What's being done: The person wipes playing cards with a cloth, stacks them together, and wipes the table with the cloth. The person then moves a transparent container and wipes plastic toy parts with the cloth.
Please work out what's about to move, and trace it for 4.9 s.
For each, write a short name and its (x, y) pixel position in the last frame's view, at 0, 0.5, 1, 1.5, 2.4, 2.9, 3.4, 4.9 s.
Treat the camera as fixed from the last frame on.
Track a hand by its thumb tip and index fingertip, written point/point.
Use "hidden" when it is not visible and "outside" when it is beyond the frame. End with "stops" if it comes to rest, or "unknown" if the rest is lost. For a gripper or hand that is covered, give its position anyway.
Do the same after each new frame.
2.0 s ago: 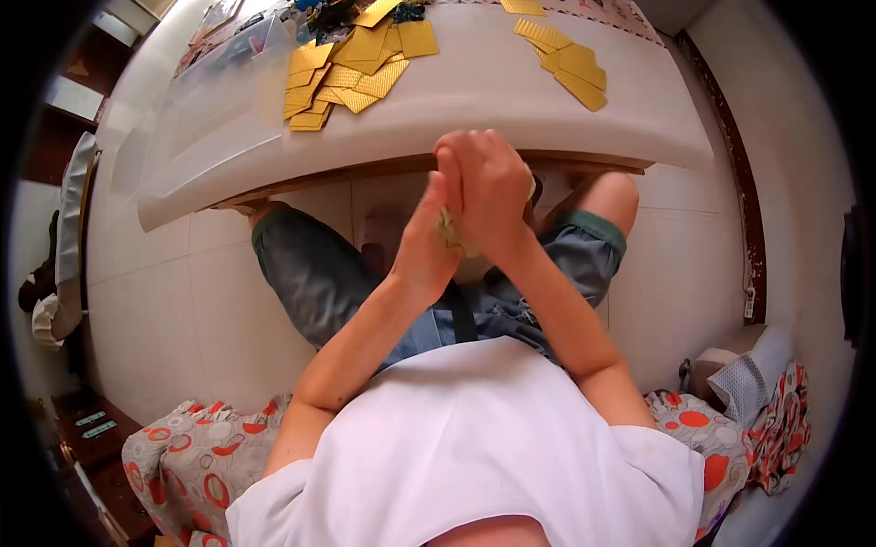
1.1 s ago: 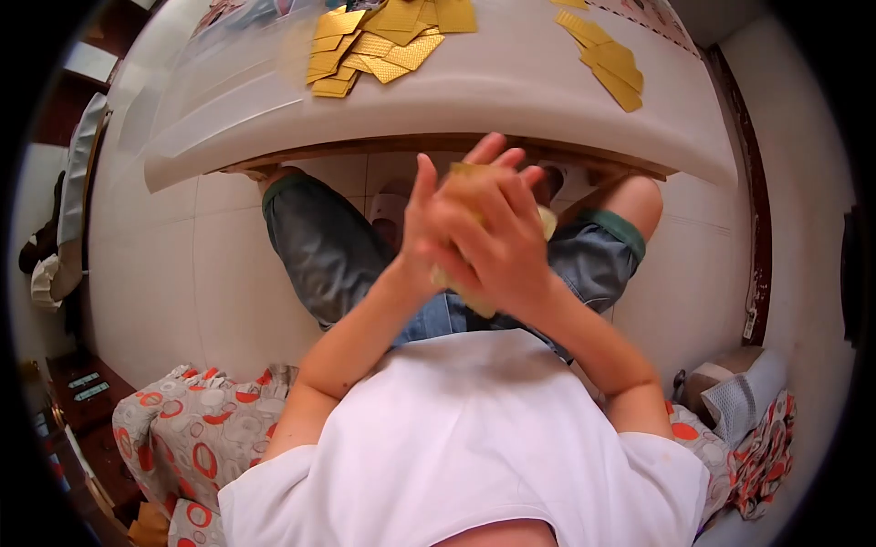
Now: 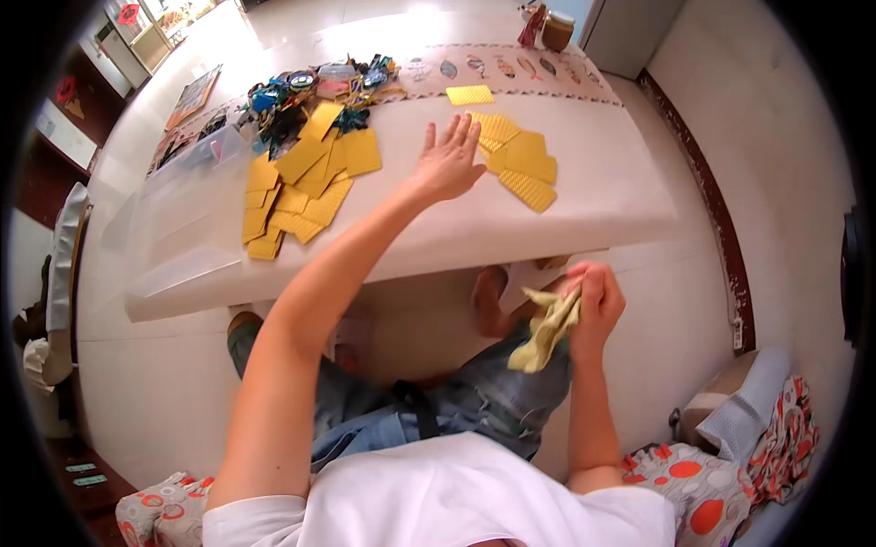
yellow-green cloth: (546, 328) (546, 305) (575, 262) (495, 253) (376, 341) (395, 311) (423, 333) (462, 236)
gold playing card: (469, 94) (473, 87) (468, 162) (404, 237) (397, 327) (395, 393) hidden hidden
gold playing card: hidden hidden (508, 149) (421, 158) stops
left hand: (483, 166)/(473, 123) (494, 104)/(485, 88) (462, 175)/(468, 151) (415, 256)/(413, 219) (345, 323)/(387, 303) (398, 348)/(427, 329) (345, 318)/(395, 307) (408, 223)/(402, 191)
right hand: (591, 266)/(571, 275) (591, 254)/(567, 265) (561, 193)/(565, 184) (497, 172)/(489, 169) (358, 377)/(373, 318) (376, 293)/(402, 270) (417, 345)/(422, 325) (468, 274)/(460, 243)

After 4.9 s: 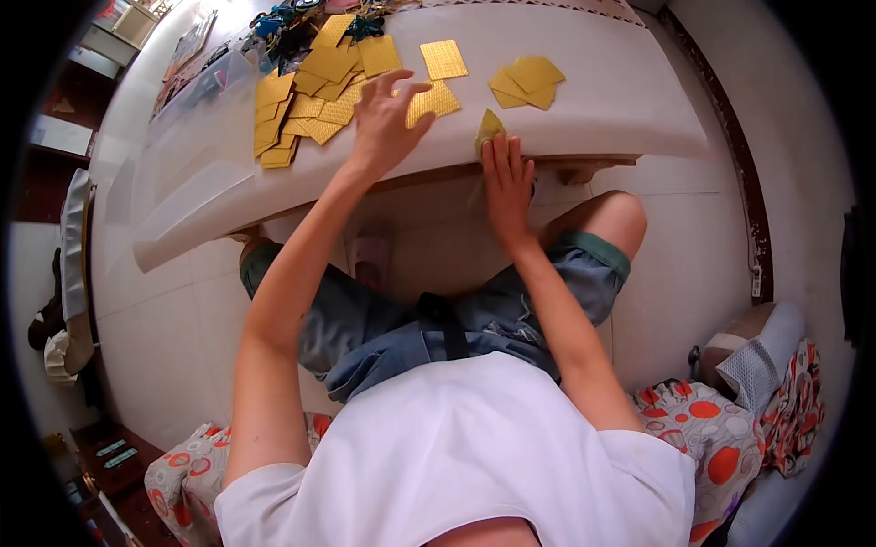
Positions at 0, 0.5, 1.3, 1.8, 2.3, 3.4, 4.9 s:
yellow-green cloth: (489, 134) (520, 164) (431, 206) (485, 217) (416, 271) (530, 204) (454, 267)
gold playing card: (438, 100) (427, 126) (435, 180) (442, 225) (443, 180) hidden hidden
gold playing card: (416, 97) (416, 97) (416, 97) (416, 97) (416, 97) (407, 147) (430, 293)
left hand: (432, 118)/(423, 85) (427, 145)/(417, 125) (416, 180)/(457, 169) (448, 213)/(449, 198) (418, 193)/(474, 174) (413, 155)/(411, 130) (388, 176)/(413, 178)
right hand: (495, 174)/(486, 140) (537, 144)/(522, 120) (433, 154)/(431, 135) (462, 177)/(473, 172) (479, 250)/(471, 230) (531, 160)/(543, 159) (424, 237)/(432, 230)

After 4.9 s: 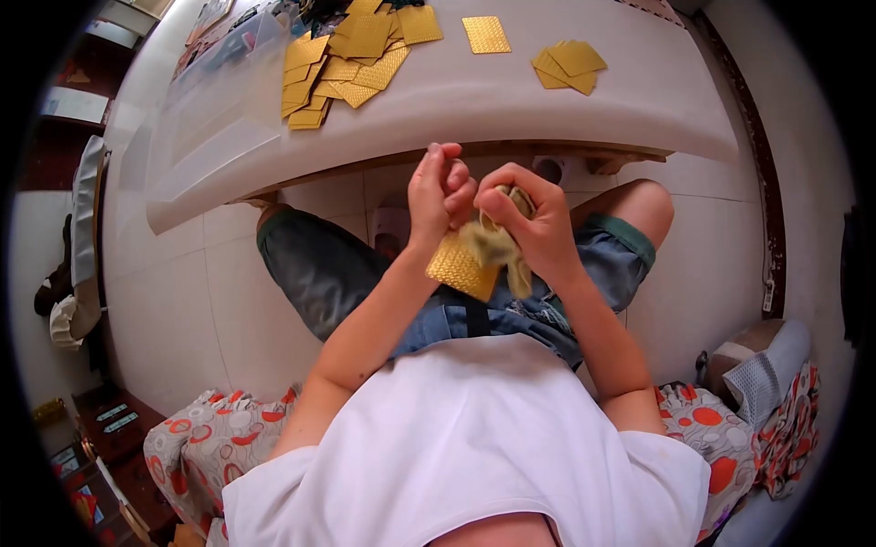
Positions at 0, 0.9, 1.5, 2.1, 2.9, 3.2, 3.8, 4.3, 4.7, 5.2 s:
yellow-green cloth: (498, 239) (494, 172) (537, 246) (587, 212) (538, 206) (504, 241) (600, 150) (667, 184) (648, 175) (640, 183)
gold playing card: (461, 268) (482, 244) (370, 73) stops
gold playing card: (486, 34) (486, 34) (486, 34) (470, 102) (475, 177) (468, 186) (422, 112) (359, 32) stops
left hand: (429, 142)/(455, 147) (448, 178)/(495, 152) (377, 39)/(339, 11) (465, 133)/(480, 99) (467, 159)/(467, 135) (434, 139)/(469, 113) (428, 84)/(418, 54) (589, 76)/(576, 53) (567, 93)/(560, 77) (552, 64)/(549, 59)
right hand: (471, 205)/(478, 199) (445, 172)/(451, 134) (554, 226)/(533, 207) (617, 189)/(597, 168) (507, 175)/(515, 159) (474, 236)/(484, 221) (627, 104)/(628, 105) (698, 151)/(690, 152) (675, 140)/(670, 141) (666, 145)/(662, 146)

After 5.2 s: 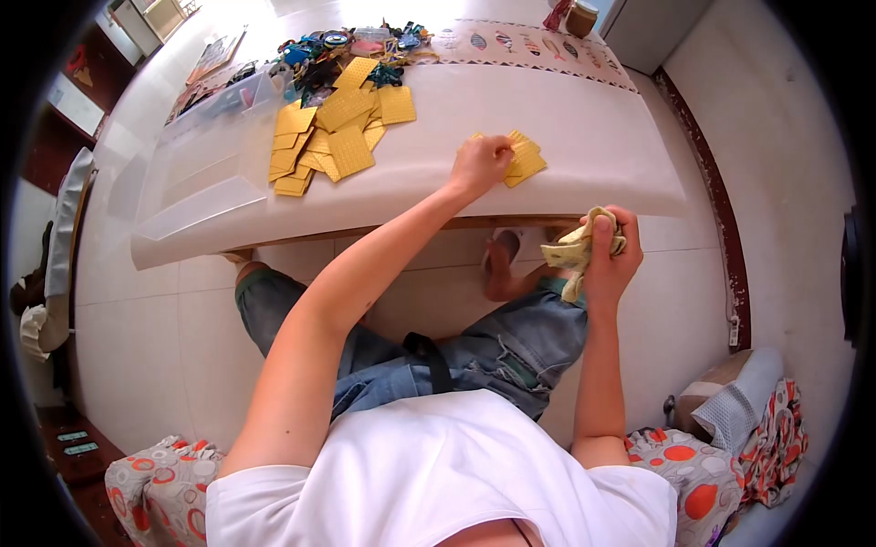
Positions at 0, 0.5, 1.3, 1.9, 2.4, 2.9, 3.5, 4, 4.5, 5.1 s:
yellow-green cloth: (578, 249) (483, 229) (509, 250) (453, 229) (559, 234) (548, 243) (465, 218) (524, 238) (499, 275) (562, 240)
gold playing card: (504, 153) (467, 228) (463, 263) (454, 292) (402, 218) (356, 153) stops
gold playing card: hidden (487, 159) (487, 159) (487, 159) (487, 159) (480, 155) (475, 207) (469, 266) (461, 246) (394, 166)
left hand: (507, 147)/(505, 142) (471, 185)/(502, 181) (464, 250)/(464, 233) (420, 236)/(481, 237) (432, 135)/(408, 77) (486, 165)/(478, 152) (445, 175)/(497, 179) (475, 252)/(481, 221) (438, 222)/(474, 203) (424, 141)/(402, 86)
right hand: (600, 213)/(598, 214) (478, 198)/(502, 187) (471, 238)/(485, 232) (443, 212)/(465, 202) (569, 184)/(572, 199) (554, 198)/(560, 209) (459, 209)/(474, 198) (488, 204)/(495, 208) (412, 316)/(427, 301) (580, 189)/(581, 197)

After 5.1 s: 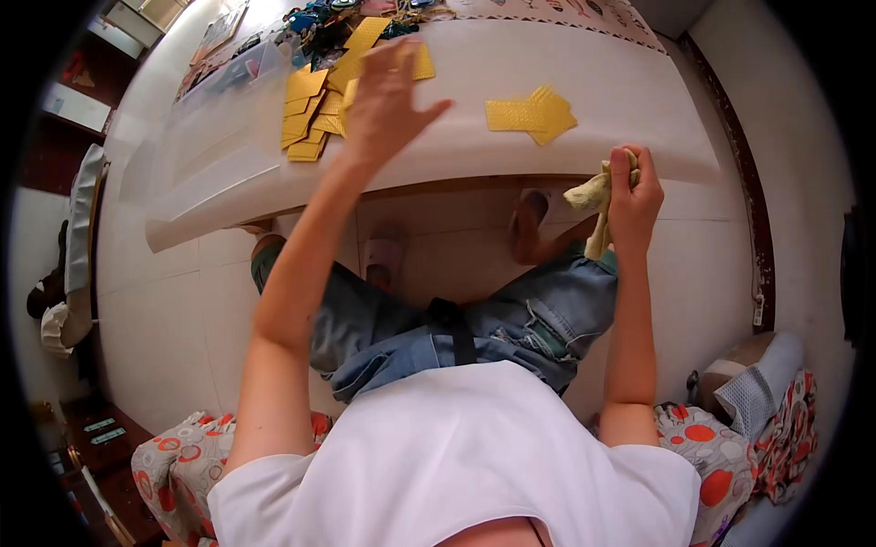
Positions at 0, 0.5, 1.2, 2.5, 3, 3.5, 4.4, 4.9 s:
yellow-green cloth: (597, 201) (588, 220) (490, 173) (583, 203) (612, 234) (523, 232) (523, 191) (523, 175)
gold playing card: (410, 121) (361, 75) (361, 75) (361, 75) hidden hidden hidden hidden
gold playing card: (515, 115) (482, 127) (516, 246) (402, 126) (338, 74) stops
gold playing card: (553, 122) (553, 122) (553, 122) (553, 122) (559, 125) (511, 174) (477, 215) (504, 255)
left hand: (443, 95)/(415, 38) (473, 143)/(481, 118) (520, 208)/(541, 208) (415, 121)/(408, 103) (551, 164)/(561, 127) (490, 139)/(529, 142) (460, 177)/(493, 162) (517, 241)/(528, 215)
right hand: (616, 146)/(616, 155) (602, 171)/(608, 177) (496, 122)/(512, 126) (600, 145)/(598, 155) (636, 184)/(637, 193) (532, 177)/(554, 164) (470, 275)/(483, 270) (538, 128)/(543, 133)

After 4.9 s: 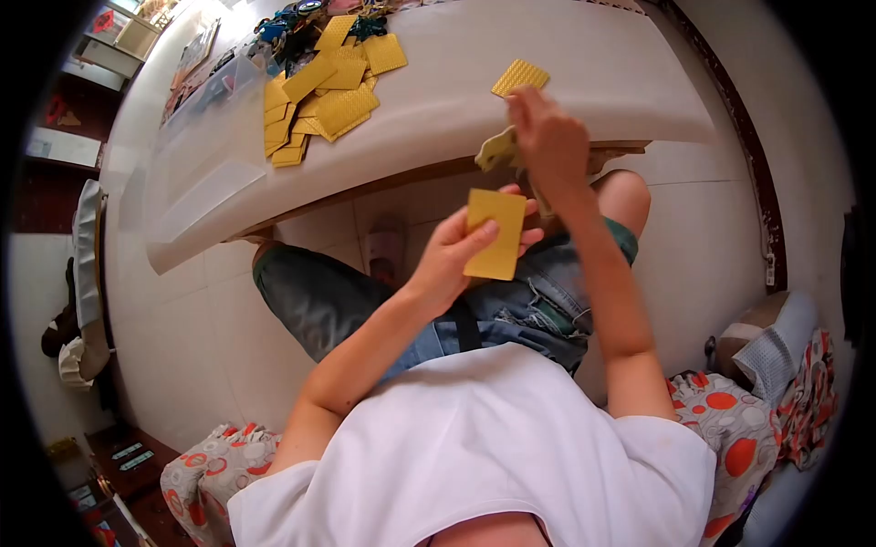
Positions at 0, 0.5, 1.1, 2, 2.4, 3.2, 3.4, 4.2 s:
yellow-green cloth: (504, 150) (645, 168) (530, 200) (439, 204) (496, 206) (423, 201) (396, 245) (507, 268)
gold playing card: (493, 234) (312, 81) stops
gold playing card: (520, 79) (531, 76) (436, 148) (459, 253) (450, 222) (439, 262) (434, 206) (393, 234)
left hand: (500, 217)/(512, 190) (536, 110)/(528, 69) (431, 142)/(445, 128) (445, 230)/(470, 208) (460, 224)/(463, 201) (400, 201)/(465, 183) (387, 187)/(441, 155) (377, 204)/(425, 175)
right hand: (512, 100)/(519, 105) (701, 149)/(634, 106) (545, 166)/(543, 172) (431, 167)/(450, 158) (466, 212)/(472, 180) (424, 189)/(419, 161) (389, 274)/(385, 226) (501, 261)/(516, 224)

